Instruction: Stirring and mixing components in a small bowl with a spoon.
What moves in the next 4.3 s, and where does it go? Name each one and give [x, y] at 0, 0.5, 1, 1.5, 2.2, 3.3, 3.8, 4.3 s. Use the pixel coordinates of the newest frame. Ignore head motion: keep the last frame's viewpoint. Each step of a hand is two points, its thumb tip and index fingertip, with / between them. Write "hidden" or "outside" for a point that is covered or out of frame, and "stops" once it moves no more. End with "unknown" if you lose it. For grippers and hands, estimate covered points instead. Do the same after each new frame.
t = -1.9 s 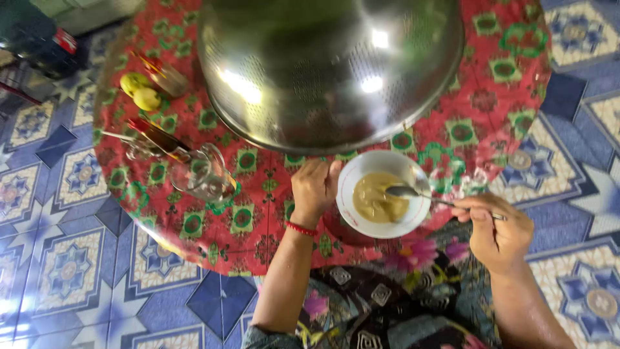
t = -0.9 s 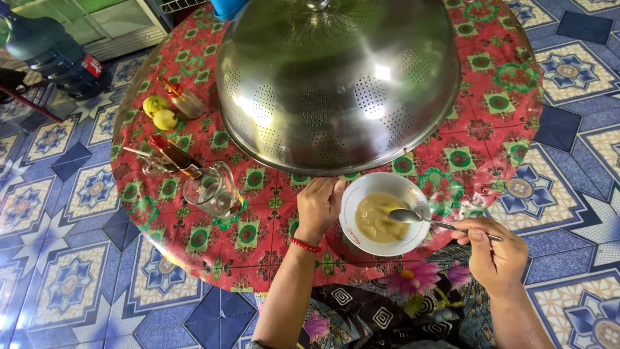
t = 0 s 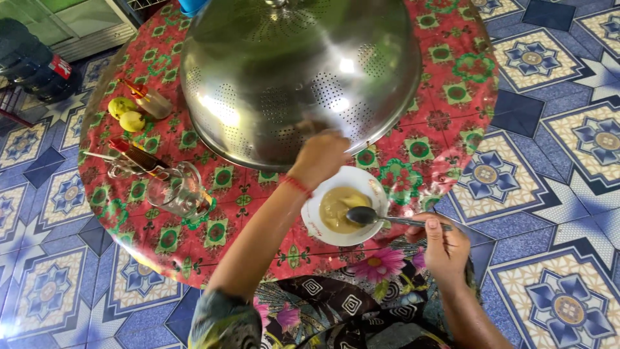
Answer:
perforated steel dome food cover: [300, 70] [305, 71] [302, 55] [279, 22] [294, 33] [298, 38] [308, 57] [311, 85]
left hand: [348, 154]/[344, 152] [360, 156]/[360, 154] [350, 113]/[352, 110] [336, 55]/[329, 43] [342, 70]/[339, 65] [339, 72]/[343, 74] [352, 105]/[351, 105] [363, 146]/[365, 149]

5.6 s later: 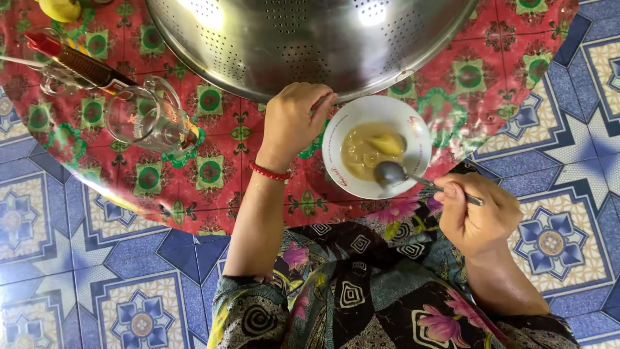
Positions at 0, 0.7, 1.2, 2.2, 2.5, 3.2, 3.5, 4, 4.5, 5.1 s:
metal spoon: [424, 182] [428, 156] [433, 158] [407, 152] [411, 152] [410, 149] [414, 151] [474, 125] [465, 114] [494, 130]
left hand: [333, 97]/[328, 95] [334, 99]/[325, 101] [333, 98]/[324, 101] [333, 98]/[326, 99] [334, 102]/[328, 102] [341, 136]/[332, 135] [329, 106]/[315, 117] [305, 88]/[294, 106] [305, 92]/[299, 101] [305, 94]/[299, 105]
right hand: [452, 178]/[448, 182] [461, 144]/[445, 151] [477, 146]/[458, 155] [446, 134]/[428, 144] [454, 130]/[434, 142] [445, 131]/[428, 141] [461, 125]/[443, 138] [554, 70]/[527, 98] [544, 55]/[511, 91] [561, 43]/[533, 121]

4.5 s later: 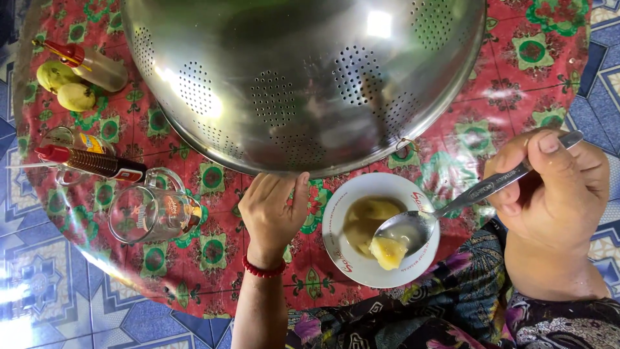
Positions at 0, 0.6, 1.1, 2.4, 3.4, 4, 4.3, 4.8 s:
metal spoon: [472, 196] [503, 242] [512, 258] [442, 264] [473, 249] [450, 261] [437, 260] [444, 267]
left hand: [303, 173]/[296, 183] [303, 175]/[297, 186] [302, 174]/[296, 187] [314, 171]/[299, 190] [330, 198]/[317, 199] [322, 189]/[305, 198] [321, 185]/[299, 197] [319, 184]/[295, 198]
right hand: [553, 140]/[521, 174] [567, 158]/[548, 232] [618, 144]/[591, 218] [477, 268]/[461, 258] [517, 263]/[501, 247] [492, 272]/[475, 262] [463, 272]/[454, 262] [477, 276]/[463, 268]

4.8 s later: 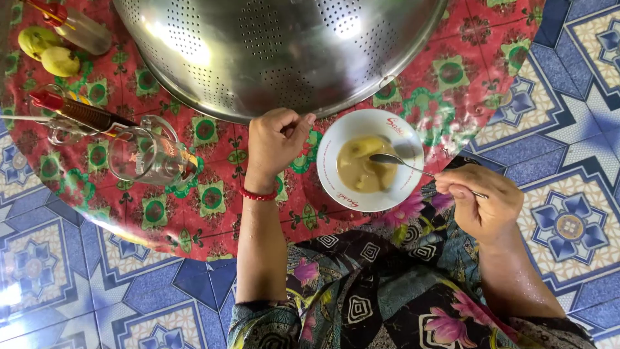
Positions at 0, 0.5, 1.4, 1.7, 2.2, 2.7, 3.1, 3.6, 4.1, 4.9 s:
metal spoon: [426, 174] [427, 178] [414, 184] [414, 172] [414, 172] [420, 167] [426, 161] [446, 148] [447, 141] [448, 142]
right hand: [454, 175]/[442, 172] [455, 189]/[446, 180] [442, 178]/[431, 177] [443, 161]/[429, 165] [447, 151]/[433, 162] [462, 146]/[445, 157] [475, 136]/[454, 153] [513, 104]/[486, 131] [508, 94]/[477, 128] [514, 93]/[482, 121]

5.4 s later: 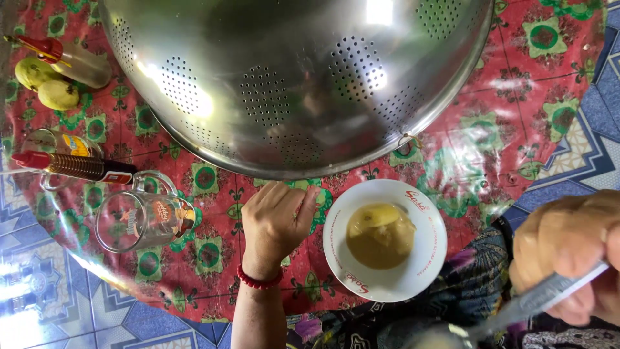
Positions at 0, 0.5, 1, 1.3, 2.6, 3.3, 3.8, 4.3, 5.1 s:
metal spoon: [518, 308] [552, 328] [468, 255] [457, 260] [444, 193] [451, 200] [457, 206] [434, 244] [423, 242]
left hand: [315, 188]/[302, 202] [314, 184]/[299, 202] [318, 180]/[300, 198] [317, 176]/[301, 195] [317, 178]/[317, 174] [325, 173]/[314, 176] [331, 170]/[332, 162] [330, 177]/[312, 193] [330, 178]/[313, 195]
right hand: outside/[581, 283] outside [504, 267]/[496, 254] [491, 270]/[475, 264] [493, 198]/[478, 190] unknown

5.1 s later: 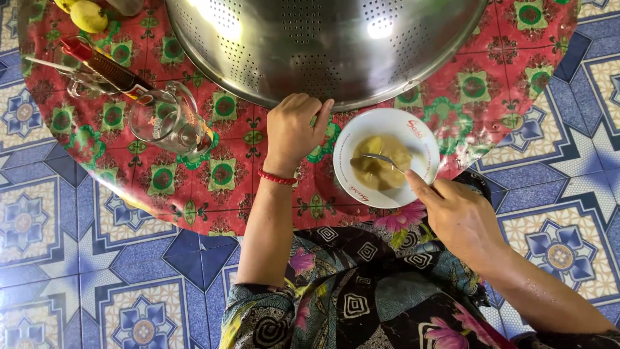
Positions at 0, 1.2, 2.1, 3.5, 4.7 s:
metal spoon: [400, 170] [405, 177] [414, 161] [401, 165] [399, 169]
right hand: [431, 205]/[408, 172] [445, 198]/[416, 178] [450, 191]/[424, 165] [431, 183]/[411, 165] [438, 196]/[411, 173]

